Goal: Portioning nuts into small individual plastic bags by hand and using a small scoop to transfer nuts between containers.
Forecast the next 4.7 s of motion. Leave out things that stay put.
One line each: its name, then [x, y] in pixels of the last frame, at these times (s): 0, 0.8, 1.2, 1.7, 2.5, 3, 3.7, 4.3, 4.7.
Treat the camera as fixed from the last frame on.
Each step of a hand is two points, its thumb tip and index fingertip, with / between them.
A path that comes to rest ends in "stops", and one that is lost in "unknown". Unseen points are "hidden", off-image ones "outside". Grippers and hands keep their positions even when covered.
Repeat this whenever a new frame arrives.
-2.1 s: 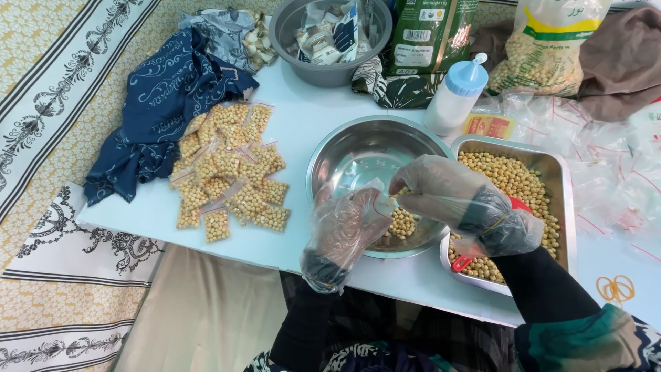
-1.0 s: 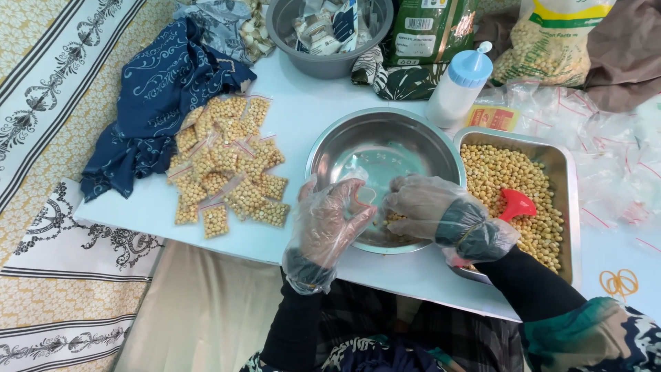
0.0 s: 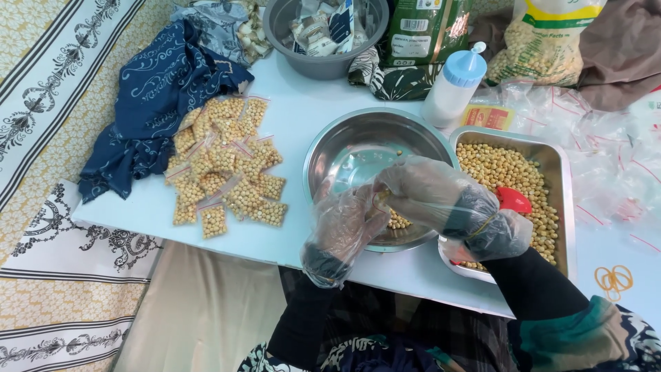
small clear zip bag of nuts: [377, 202] [367, 205] [371, 208] [373, 208] [363, 204] [371, 205] [372, 202] [377, 189] [393, 176]
left hand: [390, 216]/[378, 195] [379, 218]/[370, 191] [383, 220]/[372, 201] [382, 219]/[370, 199] [377, 209]/[368, 192] [381, 219]/[370, 194] [385, 220]/[375, 196] [383, 202]/[381, 176] [390, 196]/[387, 164]
right hand: [380, 202]/[383, 192] [381, 226]/[386, 214] [387, 222]/[395, 206] [382, 201]/[383, 192] [372, 228]/[383, 217] [390, 202]/[394, 201] [380, 210]/[383, 206] [404, 176]/[397, 165] [384, 184]/[385, 182]

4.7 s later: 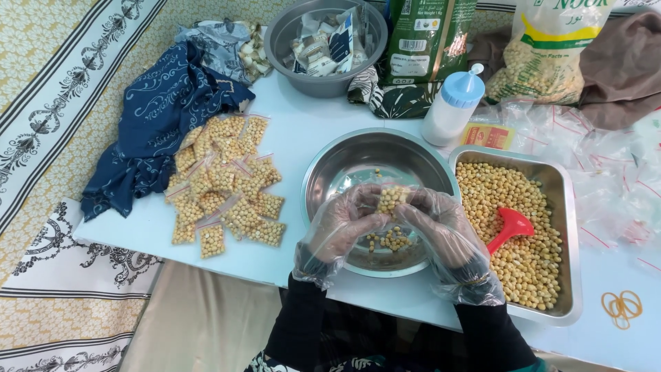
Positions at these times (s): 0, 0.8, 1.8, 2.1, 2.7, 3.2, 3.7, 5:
left hand: [390, 220]/[387, 187] [387, 218]/[385, 189] [395, 222]/[393, 194] [390, 217]/[389, 200] [390, 213]/[386, 209] [388, 215]/[385, 214] [384, 212]/[380, 220] [386, 215]/[384, 214]
right hand: [384, 209]/[384, 205] [380, 218]/[379, 209] [370, 213]/[370, 198] [382, 211]/[383, 202] [377, 214]/[379, 212] [381, 214]/[383, 213] [389, 210]/[388, 209] [388, 213]/[385, 216]

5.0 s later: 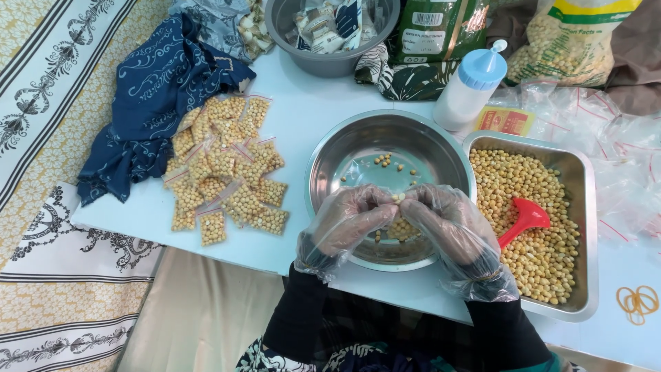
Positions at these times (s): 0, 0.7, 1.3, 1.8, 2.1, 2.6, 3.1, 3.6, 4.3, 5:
small clear zip bag of nuts: [398, 200] [394, 211] [401, 215] [400, 217] [402, 215] [397, 211] [398, 213] [396, 213] [397, 217] [396, 206]
left hand: [399, 209]/[396, 207] [390, 195]/[390, 204] [395, 202]/[395, 206] [402, 209]/[401, 206] [397, 206]/[397, 203] [392, 198]/[393, 198] [394, 199]/[395, 198] [393, 202]/[393, 201] [397, 205]/[394, 210] [386, 193]/[385, 194]
right hand: [401, 206]/[396, 209] [402, 202]/[394, 207] [404, 196]/[402, 204] [402, 201]/[400, 209] [409, 190]/[402, 202] [406, 196]/[402, 199] [407, 200]/[405, 199] [402, 203]/[402, 206] [396, 201]/[399, 207] [388, 213]/[384, 208]

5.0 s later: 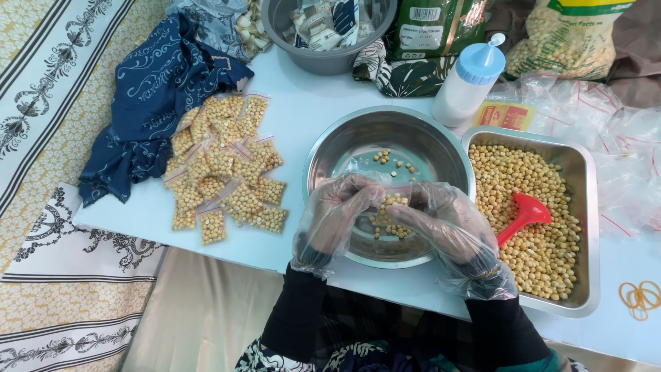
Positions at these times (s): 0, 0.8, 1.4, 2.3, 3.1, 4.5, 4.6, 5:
small clear zip bag of nuts: [393, 204] [402, 193] [406, 194] [402, 182] [408, 179] [405, 191] [405, 189] [405, 195]
left hand: [383, 191]/[382, 192] [400, 211]/[392, 204] [401, 206]/[396, 204] [400, 201]/[394, 204] [400, 199]/[391, 194] [404, 211]/[392, 211] [405, 208]/[395, 209] [409, 208]/[399, 217]
right hand: [385, 211]/[381, 207] [386, 201]/[386, 200] [388, 203]/[389, 200] [398, 198]/[403, 207] [401, 192]/[403, 191] [399, 200]/[401, 205] [399, 198]/[400, 205] [399, 197]/[399, 198]

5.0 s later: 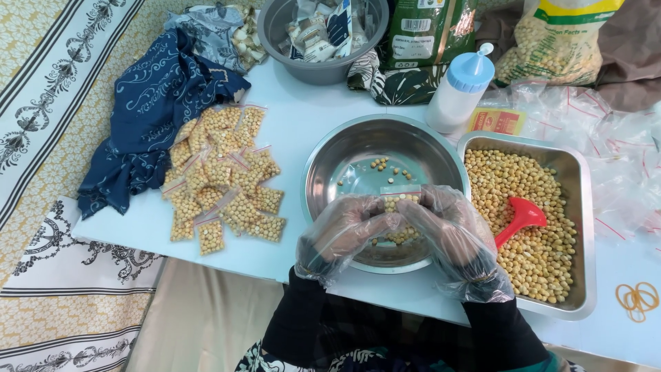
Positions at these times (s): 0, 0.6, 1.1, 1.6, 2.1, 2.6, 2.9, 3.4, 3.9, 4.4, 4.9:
small clear zip bag of nuts: [401, 199] [398, 191] [404, 186] [298, 170] [241, 184] [246, 183] stops
red plastic scoop: [521, 220] [521, 220] [521, 220] [521, 220] [521, 220] [521, 220] [521, 220] [520, 215] [549, 206] [575, 174] [562, 219]
left hand: [402, 211]/[393, 220] [394, 205]/[392, 211] [387, 204]/[383, 211] [254, 193]/[239, 183] [236, 220]/[231, 207] [337, 218]/[308, 214] [410, 283]/[411, 276] [406, 264]/[399, 278] [433, 228]/[419, 217] [521, 243]/[534, 209] [570, 225]/[556, 196]
right hand: [393, 201]/[393, 202] [395, 201]/[398, 210] [384, 204]/[394, 212] [269, 180]/[280, 179] [223, 199]/[231, 189] [388, 188]/[380, 174] [480, 227]/[464, 218] [484, 254]/[489, 244] [569, 232]/[565, 211] [602, 204]/[605, 185] [633, 217]/[640, 196]

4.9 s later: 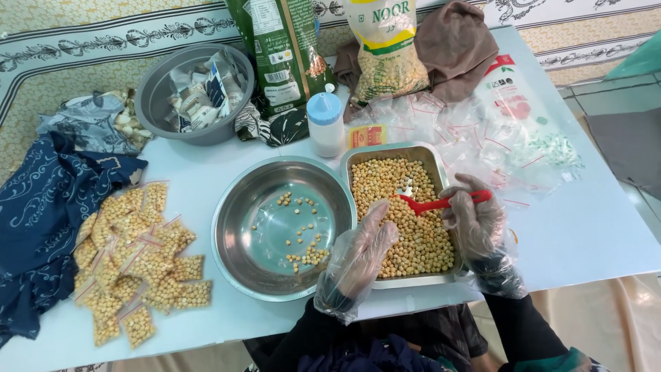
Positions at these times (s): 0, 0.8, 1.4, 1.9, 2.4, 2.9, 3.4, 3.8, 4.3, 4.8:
red plastic scoop: [428, 206] [340, 209] [394, 193] [422, 232] [427, 225] [374, 211] [375, 186] [381, 200] [420, 191] [420, 218]
left hand: [394, 222]/[389, 198] [280, 214]/[295, 195] [289, 221]/[301, 206] [351, 242]/[374, 220] [365, 233]/[375, 211] [315, 212]/[331, 196] [268, 232]/[284, 210] [308, 234]/[320, 210] [364, 239]/[372, 234] [365, 231]/[383, 220]
right hand: [457, 194]/[456, 177] [370, 206]/[360, 188] [408, 227]/[402, 209] [442, 238]/[433, 224] [477, 219]/[470, 207] [416, 210]/[405, 195] [405, 222]/[393, 211] [416, 216]/[404, 206] [439, 207]/[434, 195] [458, 204]/[457, 195]

